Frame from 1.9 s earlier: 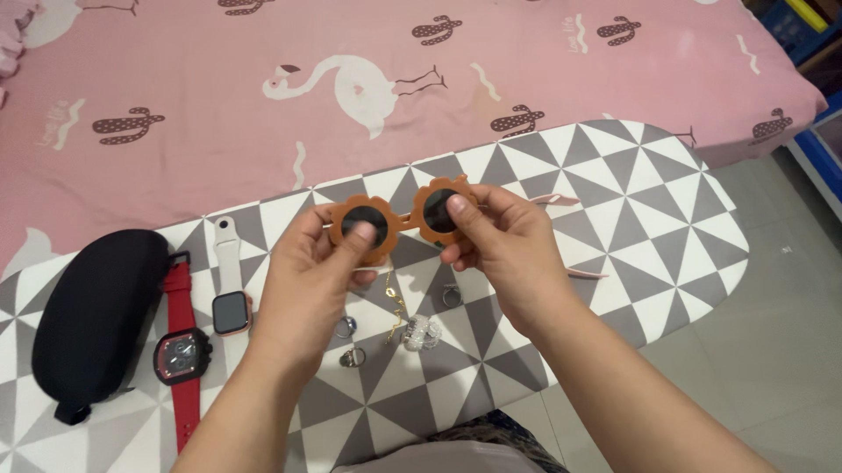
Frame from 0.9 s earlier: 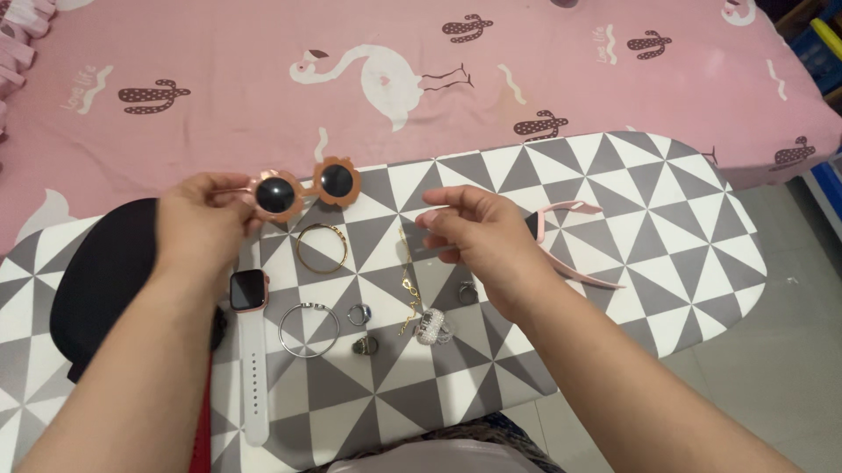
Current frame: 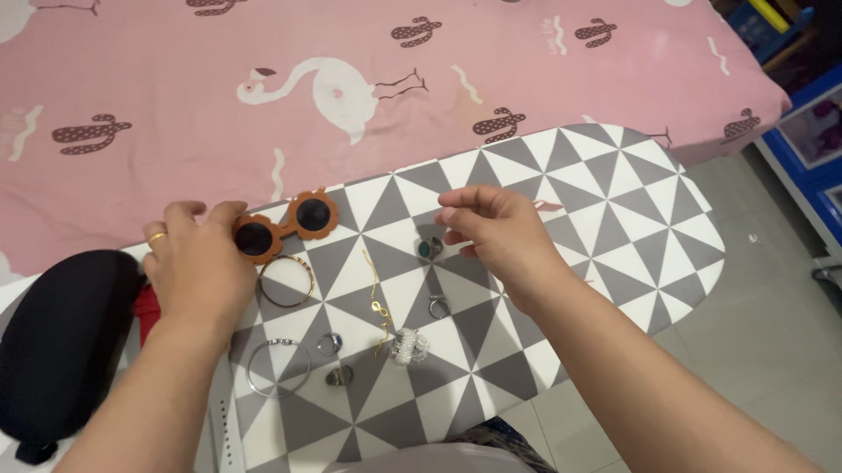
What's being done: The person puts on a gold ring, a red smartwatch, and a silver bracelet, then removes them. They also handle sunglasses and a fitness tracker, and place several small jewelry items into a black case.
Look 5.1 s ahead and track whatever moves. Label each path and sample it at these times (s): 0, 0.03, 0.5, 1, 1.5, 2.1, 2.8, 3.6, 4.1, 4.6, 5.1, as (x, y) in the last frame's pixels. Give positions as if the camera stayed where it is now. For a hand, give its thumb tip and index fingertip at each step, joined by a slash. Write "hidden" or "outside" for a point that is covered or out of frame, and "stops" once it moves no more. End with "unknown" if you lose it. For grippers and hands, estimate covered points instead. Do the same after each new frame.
pink fitness tracker: (546, 208) (546, 208) (546, 208) (498, 241) (451, 259) (440, 244) (408, 233) (396, 242) stops
silver ring with green stone: (429, 248) (429, 248) (429, 248) (426, 237) (380, 247) (386, 249) (336, 259) (412, 253) (462, 276) (464, 268) (464, 268)
gold chain bracelet: (379, 309) (379, 309) (379, 309) (379, 309) (379, 309) (379, 309) (379, 309) (379, 309) (379, 309) (400, 314) (403, 296)
left hand: (237, 249)/(241, 209) (242, 247)/(248, 205) (385, 250)/(387, 220) (423, 251)/(416, 231) (384, 260)/(373, 252) (380, 260)/(381, 242) (347, 269)/(327, 253) (413, 266)/(403, 232) (369, 308)/(382, 294) (383, 306)/(379, 300) (382, 292)/(382, 285)
right hand: (446, 216)/(440, 207) (449, 216)/(444, 207) (487, 239)/(483, 220) (496, 256)/(482, 234) (466, 287)/(435, 263) (438, 261)/(441, 234) (416, 241)/(404, 221) (414, 260)/(418, 247) (465, 258)/(464, 274) (464, 256)/(484, 241) (401, 290)/(390, 267)

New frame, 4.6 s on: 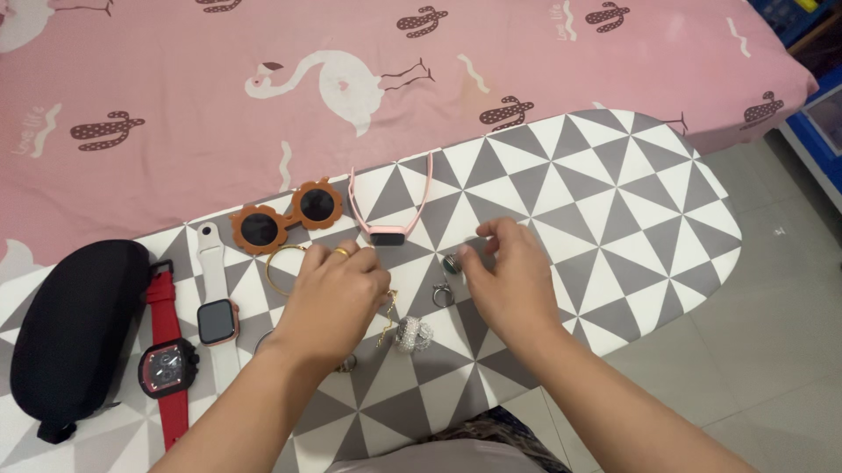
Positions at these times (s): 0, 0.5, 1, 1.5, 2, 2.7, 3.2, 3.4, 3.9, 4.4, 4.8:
gold chain bracelet: (391, 305) (383, 286) (357, 296) (381, 294) (379, 308) stops
black zippered glasses case: (79, 331) (79, 331) (79, 331) (79, 331) (79, 331) (190, 242) (328, 192) (330, 168) (304, 184) (297, 187) (259, 162)
left hand: (382, 298)/(379, 292) (378, 284)/(378, 276) (351, 297)/(357, 290) (341, 292)/(340, 292) (234, 270)/(195, 238) (247, 240)/(151, 171) (322, 162)/(314, 151) (380, 127)/(296, 140) (311, 116)/(254, 136) (277, 99)/(302, 128) (234, 82)/(203, 140)
right hand: (463, 250)/(484, 234) (396, 282)/(387, 259) (368, 296)/(371, 310) (403, 288)/(408, 297) (416, 297)/(428, 290) (359, 243)/(364, 238) (368, 225)/(373, 200) (351, 239)/(386, 143) (402, 261)/(384, 242) (395, 206)/(370, 229) (345, 226)/(355, 225)

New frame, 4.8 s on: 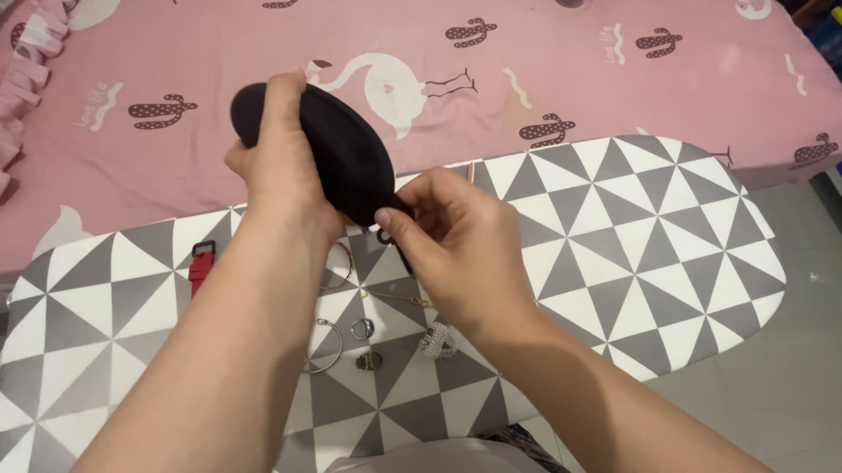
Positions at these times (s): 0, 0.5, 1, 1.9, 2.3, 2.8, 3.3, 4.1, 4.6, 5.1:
black zippered glasses case: (318, 151) (305, 144) (301, 156) (340, 129) (310, 114) (314, 124) (327, 156) (281, 89) (289, 105) (332, 139)
left hand: (299, 76)/(258, 130) (263, 70)/(256, 128) (276, 93)/(236, 139) (316, 76)/(363, 105) (276, 74)/(329, 99) (286, 92)/(334, 113) (310, 100)/(362, 144) (306, 94)/(306, 102) (302, 68)/(340, 81) (296, 73)/(352, 84)
right hand: (387, 220)/(397, 220) (378, 203)/(380, 198) (398, 199)/(390, 206) (406, 234)/(362, 160) (394, 176)/(391, 146) (386, 190)/(391, 191) (377, 180)/(378, 171) (384, 183)/(381, 197) (420, 195)/(411, 171) (440, 159)/(427, 154)

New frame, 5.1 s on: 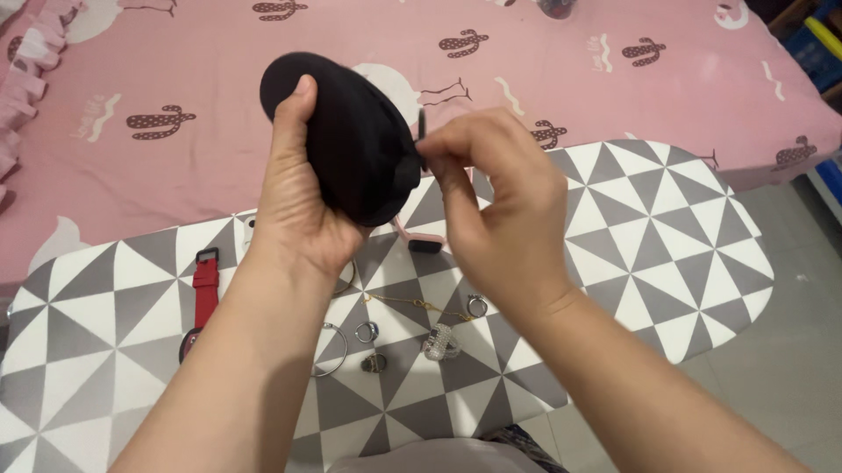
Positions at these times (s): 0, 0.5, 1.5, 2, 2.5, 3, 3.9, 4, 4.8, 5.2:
black zippered glasses case: (342, 138) (408, 182) (352, 235) (367, 222) (347, 223) (336, 220) (376, 201) (376, 201) (374, 218) (372, 229)
dark-framed eyeglasses: hidden hidden (353, 236) (374, 227) (376, 212) (337, 221) hidden hidden (371, 217) (374, 218)
black cleaning cloth: hidden hidden hidden hidden (324, 191) (306, 185) hidden hidden hidden hidden
left hand: (300, 79)/(352, 90) (439, 154)/(393, 115) (289, 179)/(338, 194) (308, 169)/(349, 186) (270, 163)/(312, 181) (255, 172)/(304, 185) (351, 148)/(390, 153) (376, 155)/(381, 141) (334, 197)/(353, 191) (367, 204)/(359, 188)
right hand: (441, 160)/(429, 154) (457, 120)/(439, 106) (425, 181)/(419, 173) (364, 211)/(409, 231) (393, 184)/(398, 223) (382, 212)/(386, 164) (390, 171)/(410, 129) (408, 167)/(411, 130) (438, 209)/(420, 186) (385, 232)/(394, 235)

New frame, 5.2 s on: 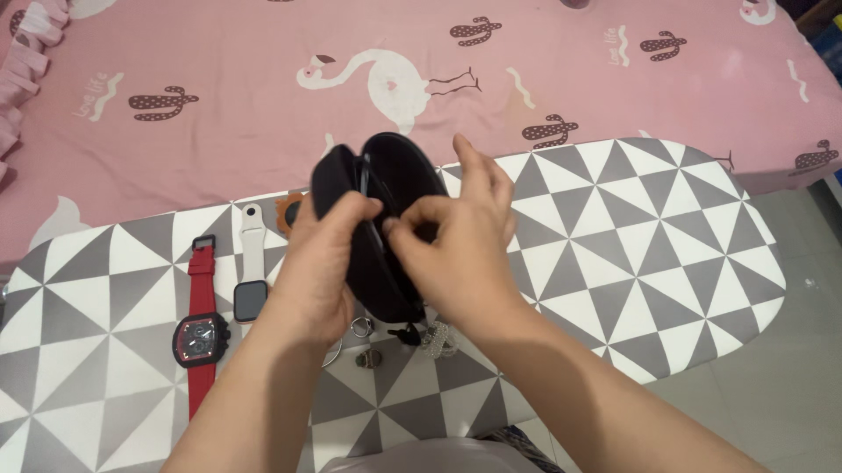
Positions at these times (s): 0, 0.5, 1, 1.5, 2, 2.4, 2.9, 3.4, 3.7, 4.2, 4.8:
black zippered glasses case: (375, 223) (288, 197) (333, 216) (371, 159) (367, 179) (407, 179) (440, 213) (368, 195) (376, 188) (452, 205) (399, 211)
dark-framed eyeglasses: (376, 223) (532, 204) (548, 253) (558, 286) stops
thin silver ring: (473, 300) (473, 300) (473, 300) (475, 288) (477, 272) (453, 179) (508, 222) (551, 256) (527, 183) (452, 209) (369, 239)
black cleaning cloth: hidden hidden hidden hidden hidden hidden hidden (518, 281) (513, 302) stops
left hand: (370, 197)/(362, 180) (258, 170)/(264, 162) (292, 212)/(308, 190) (344, 167)/(347, 150) (348, 194)/(335, 162) (388, 225)/(393, 187) (409, 233)/(397, 186) (327, 198)/(332, 179) (329, 189)/(349, 171) (398, 223)/(399, 193) (352, 225)/(378, 208)
right hand: (388, 227)/(397, 230) (527, 217)/(542, 227) (557, 263)/(582, 254) (466, 319)/(449, 303) (481, 281)/(480, 273) (462, 169)/(456, 159) (417, 232)/(396, 213) (546, 251)/(533, 244) (521, 217)/(527, 212) (422, 212)/(412, 200) (460, 218)/(448, 170)

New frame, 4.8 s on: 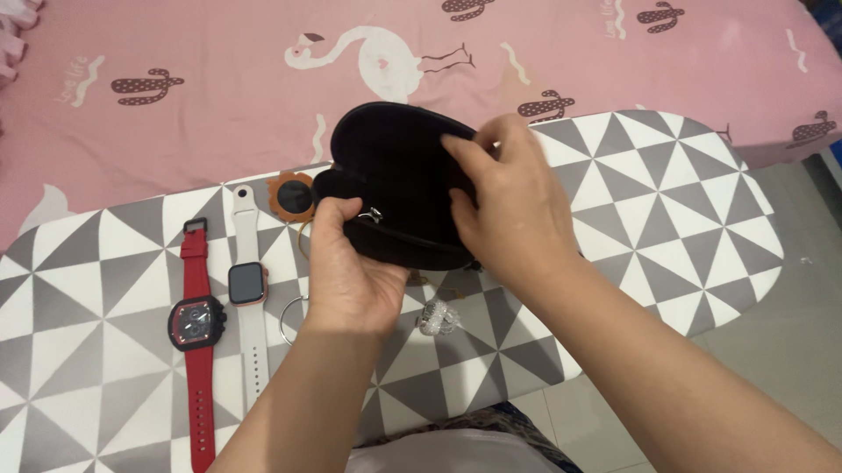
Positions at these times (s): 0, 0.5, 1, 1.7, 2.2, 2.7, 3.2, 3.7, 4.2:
black zippered glasses case: (401, 187) (335, 177) (314, 174) (329, 172) (384, 185) (371, 186) (328, 191) (338, 212) (380, 208)
thin silver ring: (371, 215) (306, 207) (291, 202) (306, 196) (361, 206) (349, 205) (306, 211) (316, 227) hidden
ring with dark oval stone: (368, 333) (368, 333) (376, 310) (389, 277) (389, 222) (386, 218) (342, 222) (350, 242) hidden
silver ring with blue stone: (363, 302) (363, 302) hidden hidden hidden hidden (391, 212) (398, 229) hidden
large sparkly silver ring: (438, 318) (438, 318) (438, 318) (438, 318) (438, 318) (438, 318) (437, 322) (409, 263) (318, 228)
left hand: (354, 201)/(379, 184) (283, 191)/(292, 173) (267, 197)/(279, 171) (288, 197)/(298, 165) (347, 210)/(354, 183) (326, 206)/(338, 177) (282, 213)/(297, 175) (292, 233)/(311, 198) (331, 241)/(339, 213)
right hand: (463, 192)/(451, 143) (461, 195)/(467, 194) (373, 339)/(356, 317) (400, 289)/(397, 275) (416, 229)/(405, 215) (428, 209)/(407, 196) (459, 356)/(418, 323) (392, 287)/(391, 245) (320, 222)/(323, 198)

